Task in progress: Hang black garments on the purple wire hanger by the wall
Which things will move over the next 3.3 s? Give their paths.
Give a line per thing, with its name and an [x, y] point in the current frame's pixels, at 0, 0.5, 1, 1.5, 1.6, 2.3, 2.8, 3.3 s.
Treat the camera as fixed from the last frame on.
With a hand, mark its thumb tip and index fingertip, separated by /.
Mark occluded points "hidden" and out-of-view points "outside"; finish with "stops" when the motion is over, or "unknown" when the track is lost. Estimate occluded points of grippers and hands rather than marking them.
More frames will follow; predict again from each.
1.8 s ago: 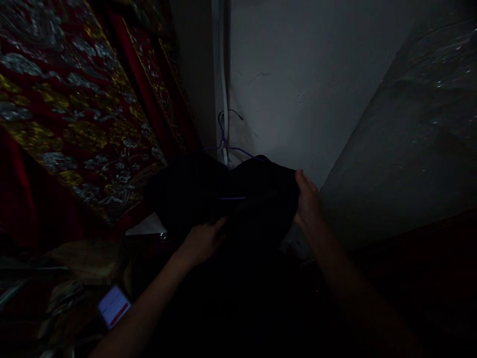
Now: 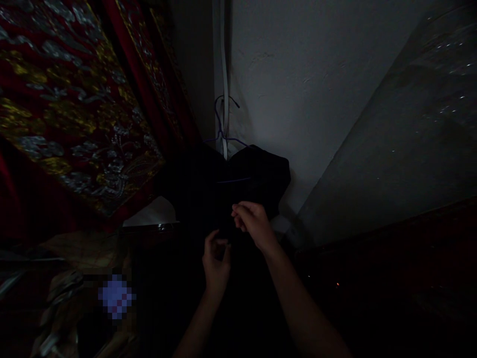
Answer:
black short-sleeved garment: [226, 234] [226, 231] [228, 228] [231, 238] [232, 239] [219, 244] [226, 285] [237, 269]
left hand: [229, 244]/[219, 232] [229, 244]/[221, 235] [233, 245]/[232, 242] [225, 182]/[227, 168] [228, 164]/[231, 167] unknown
right hand: [231, 207]/[232, 218] [228, 240]/[233, 249] [230, 195]/[227, 203] [235, 168]/[234, 180] [233, 165]/[233, 177] [227, 218]/[225, 230] [219, 231]/[216, 221] [242, 197]/[239, 197]

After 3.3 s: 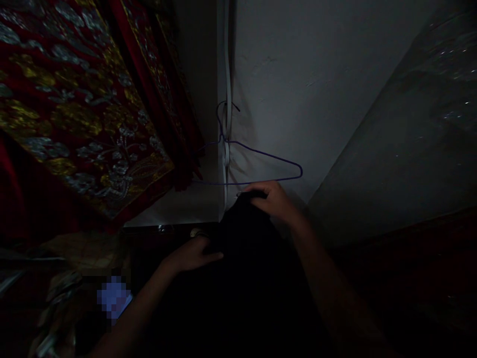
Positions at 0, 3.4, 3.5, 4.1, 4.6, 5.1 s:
black short-sleeved garment: [238, 273] [232, 222] [230, 229] [222, 237] [224, 231] [230, 232]
purple wire hanger: [225, 154] [255, 130] [240, 131] [237, 150] stops
right hand: [243, 200]/[240, 200] [270, 175]/[285, 143] [266, 173]/[275, 139] [226, 238]/[225, 248] [227, 239]/[231, 256] [238, 167]/[239, 180]

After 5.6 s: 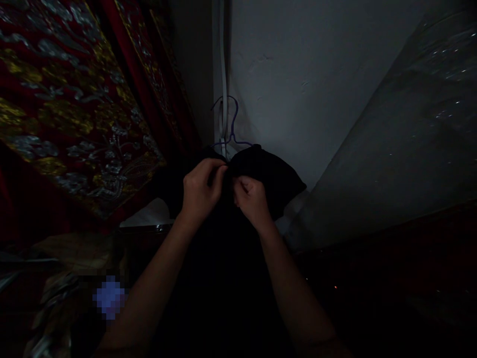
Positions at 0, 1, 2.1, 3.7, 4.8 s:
black short-sleeved garment: [227, 244] [219, 246] [237, 271] [220, 262] [229, 244]
left hand: [220, 165]/[223, 167] [176, 205]/[180, 207] unknown
right hand: [231, 181]/[231, 194] [226, 228]/[229, 242] [252, 201]/[246, 199] [260, 195]/[259, 200] unknown

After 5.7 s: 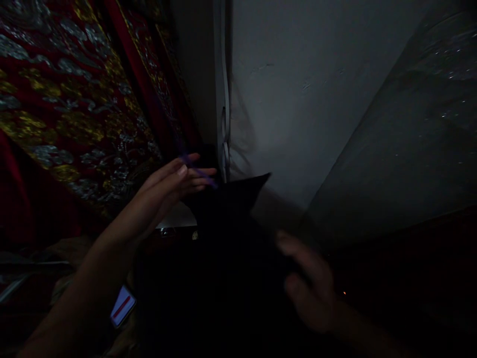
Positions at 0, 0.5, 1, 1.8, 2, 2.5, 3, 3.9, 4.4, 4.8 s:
black short-sleeved garment: [227, 264] [217, 277] [220, 230] [228, 232] [228, 234] [227, 229] [229, 242] [220, 241] [216, 249] [229, 283]
purple wire hanger: [200, 174] [177, 215] [212, 131] [224, 153] stops
left hand: [189, 165]/[202, 162] [176, 219]/[180, 220] [188, 200]/[188, 180] [227, 247]/[213, 229] [226, 251]/[228, 244] [229, 244]/[235, 247] [225, 169]/[231, 170] [185, 152]/[187, 156] [171, 219]/[173, 221] [220, 222]/[223, 224]

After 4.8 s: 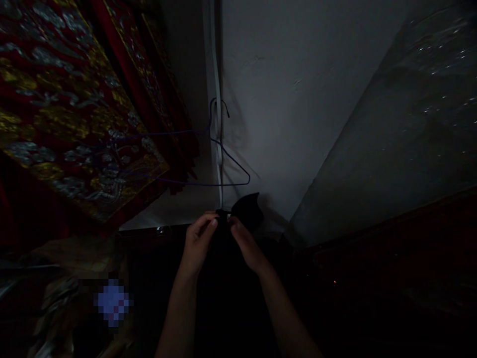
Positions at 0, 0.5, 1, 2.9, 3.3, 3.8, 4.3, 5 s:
black short-sleeved garment: [225, 278] [235, 265] [209, 258] [220, 243] [217, 257] [224, 266] [220, 237] [215, 231]
purple wire hanger: [209, 151] [209, 151] [209, 151] [209, 151] [178, 172] [228, 192] [221, 149] [227, 150]
left hand: [215, 219]/[218, 220] [217, 248]/[221, 242] [166, 211]/[167, 213] [170, 156]/[173, 164] [184, 152]/[186, 161] [237, 193]/[246, 180] [183, 213]/[188, 212] [188, 228]/[187, 227]
right hand: [230, 225]/[224, 219] [241, 190]/[231, 179] [246, 178]/[246, 183] [303, 151]/[283, 158] [269, 179]/[249, 195] [243, 192]/[239, 182] [252, 184]/[261, 144] [219, 233]/[219, 249]

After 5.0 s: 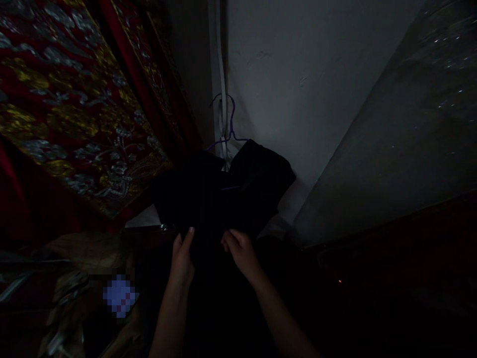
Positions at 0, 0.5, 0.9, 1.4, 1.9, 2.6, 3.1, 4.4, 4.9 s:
black short-sleeved garment: [220, 229] [224, 227] [231, 231] [230, 237] [222, 244] [231, 280] [235, 263] [245, 240] [240, 236]
left hand: [193, 225]/[192, 225] [225, 246]/[225, 242] [224, 229]/[228, 230] [224, 163]/[228, 164] [174, 207]/[174, 212] [219, 215]/[221, 213] [209, 231]/[212, 231] [190, 157]/[195, 154] [184, 166]/[183, 162]
right hand: [224, 231]/[224, 246] [223, 239]/[222, 249] [238, 160]/[234, 170] [233, 177]/[234, 188] [235, 223]/[234, 234] [230, 223]/[227, 224] [242, 177]/[241, 178] [296, 152]/[289, 169] [307, 163]/[288, 169]

